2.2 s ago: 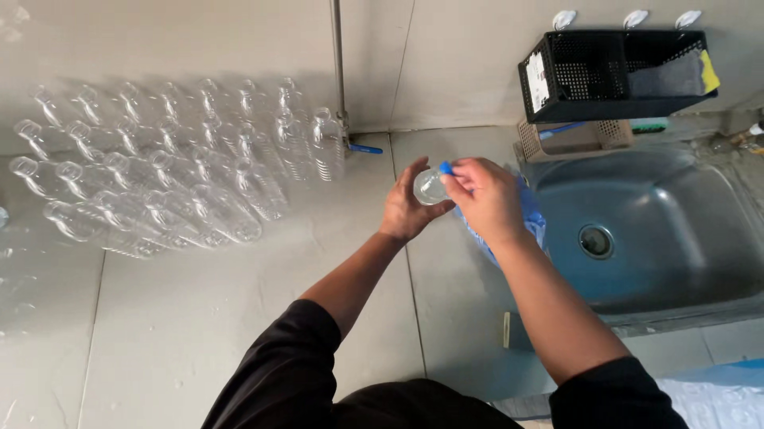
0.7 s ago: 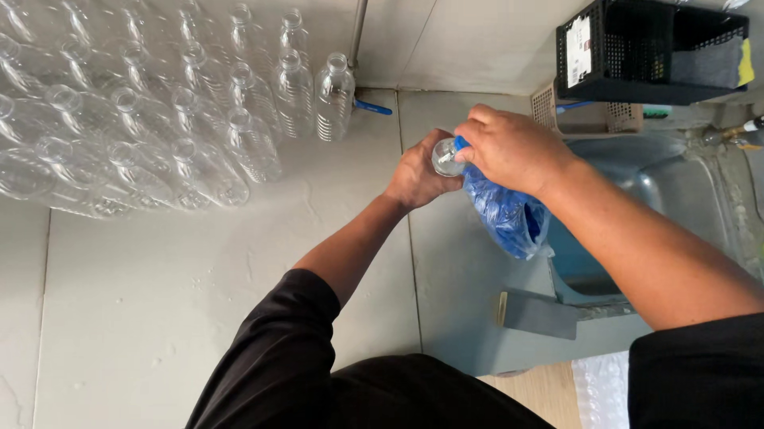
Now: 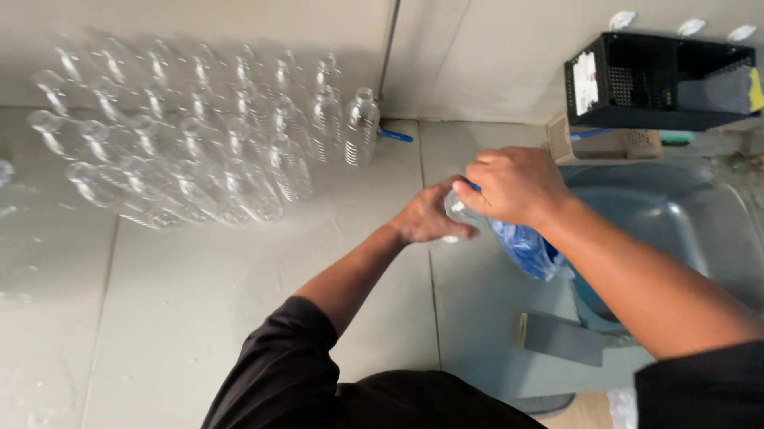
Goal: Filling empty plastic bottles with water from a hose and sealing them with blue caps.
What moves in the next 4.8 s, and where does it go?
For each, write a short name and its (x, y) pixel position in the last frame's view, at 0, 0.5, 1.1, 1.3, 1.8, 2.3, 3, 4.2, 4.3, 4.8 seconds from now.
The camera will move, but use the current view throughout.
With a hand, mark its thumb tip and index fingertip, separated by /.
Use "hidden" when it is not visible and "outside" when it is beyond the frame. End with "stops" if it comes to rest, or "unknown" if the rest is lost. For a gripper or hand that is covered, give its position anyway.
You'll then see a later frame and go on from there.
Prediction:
clear plastic bottle: (463, 207) (453, 222) (440, 224) (429, 222) (440, 215) (446, 225) (452, 260) (143, 357) (102, 349) outside
blue bottle cap: (473, 187) (471, 188) (468, 189) (468, 189) (469, 166) (458, 156) (495, 199) (195, 272) (144, 284) outside
left hand: (475, 237)/(474, 189) (427, 201)/(431, 211) (408, 209)/(411, 216) (396, 207)/(397, 215) (409, 203)/(416, 224) (424, 217)/(446, 249) (416, 218)/(431, 247) (221, 366)/(178, 308) (199, 333)/(153, 302) outside
right hand: (454, 187)/(486, 186) (495, 177)/(513, 197) (480, 176)/(488, 195) (463, 153)/(476, 205) (501, 133)/(499, 177) (503, 129)/(501, 170) (462, 200)/(500, 205) (176, 354)/(190, 309) (145, 360)/(162, 301) (370, 270)/(375, 260)

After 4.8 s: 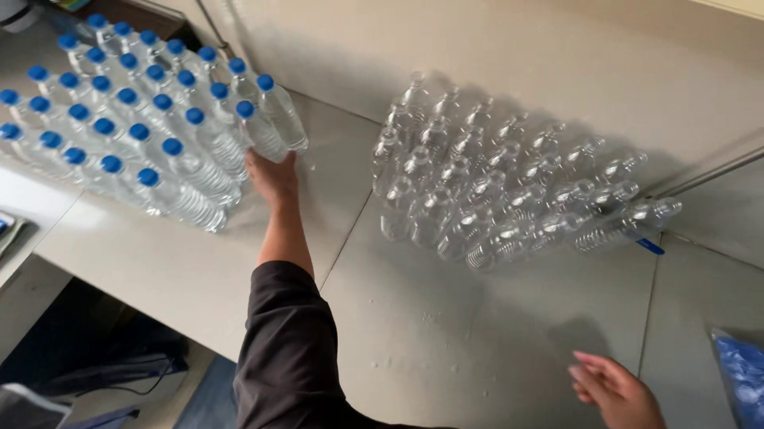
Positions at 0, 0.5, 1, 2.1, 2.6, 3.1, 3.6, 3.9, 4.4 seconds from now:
clear plastic bottle: (264, 135) (280, 128) (280, 128) hidden hidden hidden hidden hidden hidden
clear plastic bottle: (627, 224) (627, 224) (643, 230) (737, 332) (744, 338) stops
left hand: (292, 151)/(250, 148) (296, 152)/(244, 156) (450, 292)/(436, 280) (646, 238)/(636, 233) (647, 236)/(636, 231) (648, 235)/(635, 231) (654, 232)/(641, 231) stops
right hand: (574, 370)/(574, 358) (575, 369)/(572, 360) (622, 228)/(660, 214) (704, 330)/(745, 309) (715, 337)/(757, 315) (710, 338)/(755, 315) (708, 338)/(752, 315) (710, 341)/(752, 313) (712, 347)/(750, 315)

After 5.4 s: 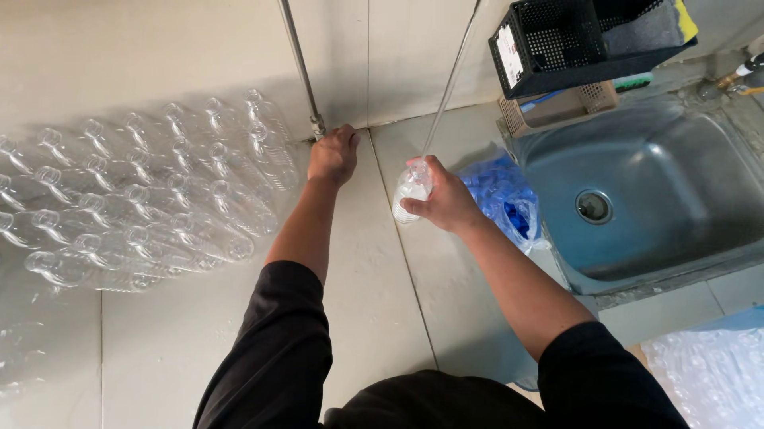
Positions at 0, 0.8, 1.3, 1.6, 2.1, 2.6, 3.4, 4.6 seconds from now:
left hand: (355, 136)/(351, 140) (355, 137)/(351, 139) (357, 142)/(350, 143) (357, 141)/(350, 143) (358, 142)/(351, 143) (359, 148)/(351, 147) (357, 155)/(356, 152) (356, 148)/(353, 147)

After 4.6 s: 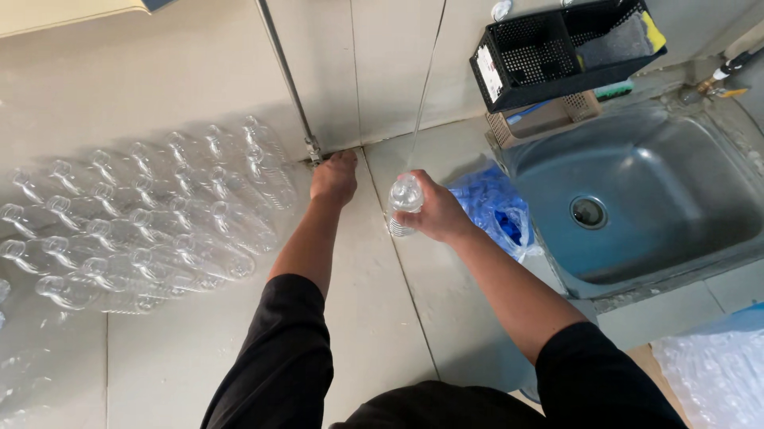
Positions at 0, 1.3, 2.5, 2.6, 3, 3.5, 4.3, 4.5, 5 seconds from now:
clear plastic bottle: (405, 203) (408, 203) (400, 205) (400, 205) (406, 197) (413, 195) (414, 194) (413, 199) (373, 280)
blue bottle cap: hidden hidden (424, 263) (425, 242) (408, 182) (408, 180) (411, 184) (411, 185) (409, 258)
left hand: (351, 165)/(348, 164) (357, 204)/(357, 158) (417, 259)/(419, 271) (412, 245)/(416, 254) (430, 216)/(406, 174) (433, 210)/(418, 179) (439, 205)/(418, 187) (439, 210)/(420, 181) (354, 235)/(412, 248)
right hand: (396, 219)/(403, 180) (403, 229)/(425, 181) (420, 276)/(415, 254) (427, 252)/(416, 232) (414, 193)/(404, 177) (401, 193)/(424, 176) (392, 175)/(435, 178) (397, 196)/(413, 173) (378, 257)/(420, 245)

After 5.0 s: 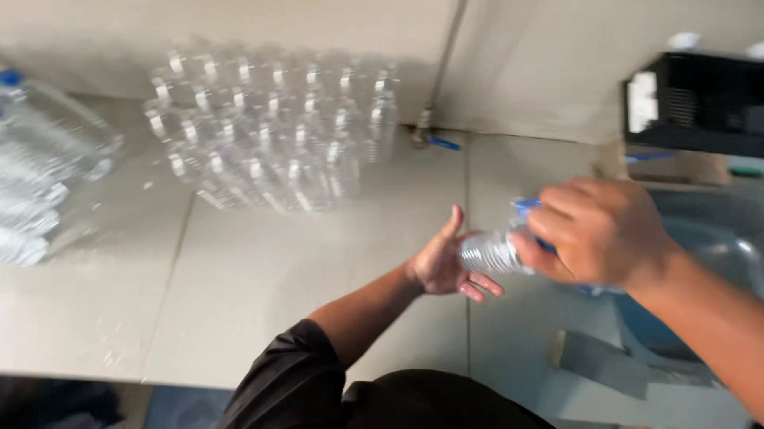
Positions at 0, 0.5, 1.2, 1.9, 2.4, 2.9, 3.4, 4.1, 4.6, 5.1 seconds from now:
clear plastic bottle: (495, 253) (422, 257) (337, 305) (32, 161) (44, 165) (58, 169) (76, 175) (76, 175) hidden hidden
blue bottle cap: (543, 244) hidden hidden (1, 135) hidden hidden hidden hidden hidden hidden
clear plastic bottle: (343, 167) (343, 167) (343, 167) (343, 167) (343, 167) (343, 167) (343, 167) (343, 167) (490, 212) (498, 188)
blue bottle cap: hidden hidden hidden hidden hidden hidden hidden (613, 275) (521, 218) (526, 191)
left hand: (455, 208)/(503, 242) (406, 250)/(390, 233) (364, 323)/(343, 289) (93, 167)/(48, 187) (128, 187)/(75, 206) (321, 271)/(308, 259) (424, 256)/(412, 248) (371, 160)/(335, 126) (520, 211)/(511, 187) (461, 157)/(452, 157)
right hand: (512, 232)/(558, 237) (468, 231)/(466, 249) (351, 250)/(387, 266) (446, 287)/(467, 303) (436, 303)/(458, 327) (615, 262)/(605, 251) (588, 260)/(587, 255) (620, 264)/(629, 267) (477, 230)/(498, 202) (494, 192)/(516, 173)

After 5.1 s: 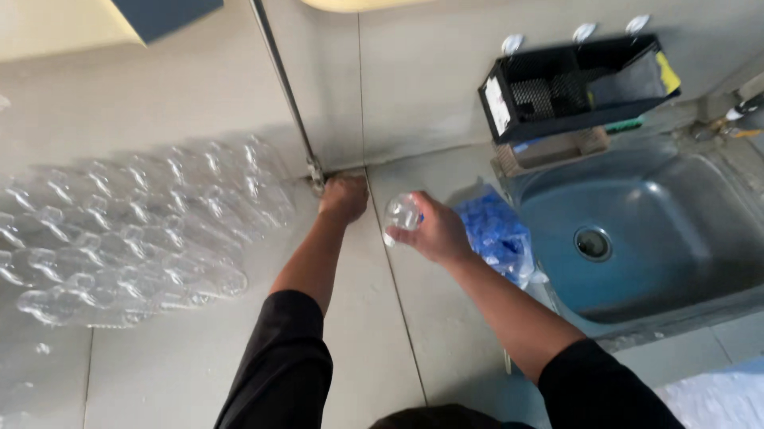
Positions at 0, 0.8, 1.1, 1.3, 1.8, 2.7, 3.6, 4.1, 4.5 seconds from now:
blue bottle cap: (420, 219) (420, 222) (421, 227) (422, 226) (422, 227) (423, 228) (454, 263) (484, 305) (508, 339)
left hand: (368, 191)/(361, 192) (365, 190)/(361, 183) (365, 189)/(361, 182) (365, 188)/(360, 180) (364, 187)/(359, 182) (363, 189)/(359, 182) (352, 204)/(356, 167) stops
right hand: (389, 230)/(407, 203) (386, 234)/(412, 215) (386, 239)/(409, 217) (388, 240)/(410, 218) (387, 241)/(412, 219) (395, 245)/(412, 218) (436, 272)/(441, 252) (496, 333)/(492, 338) (493, 339)/(493, 339)

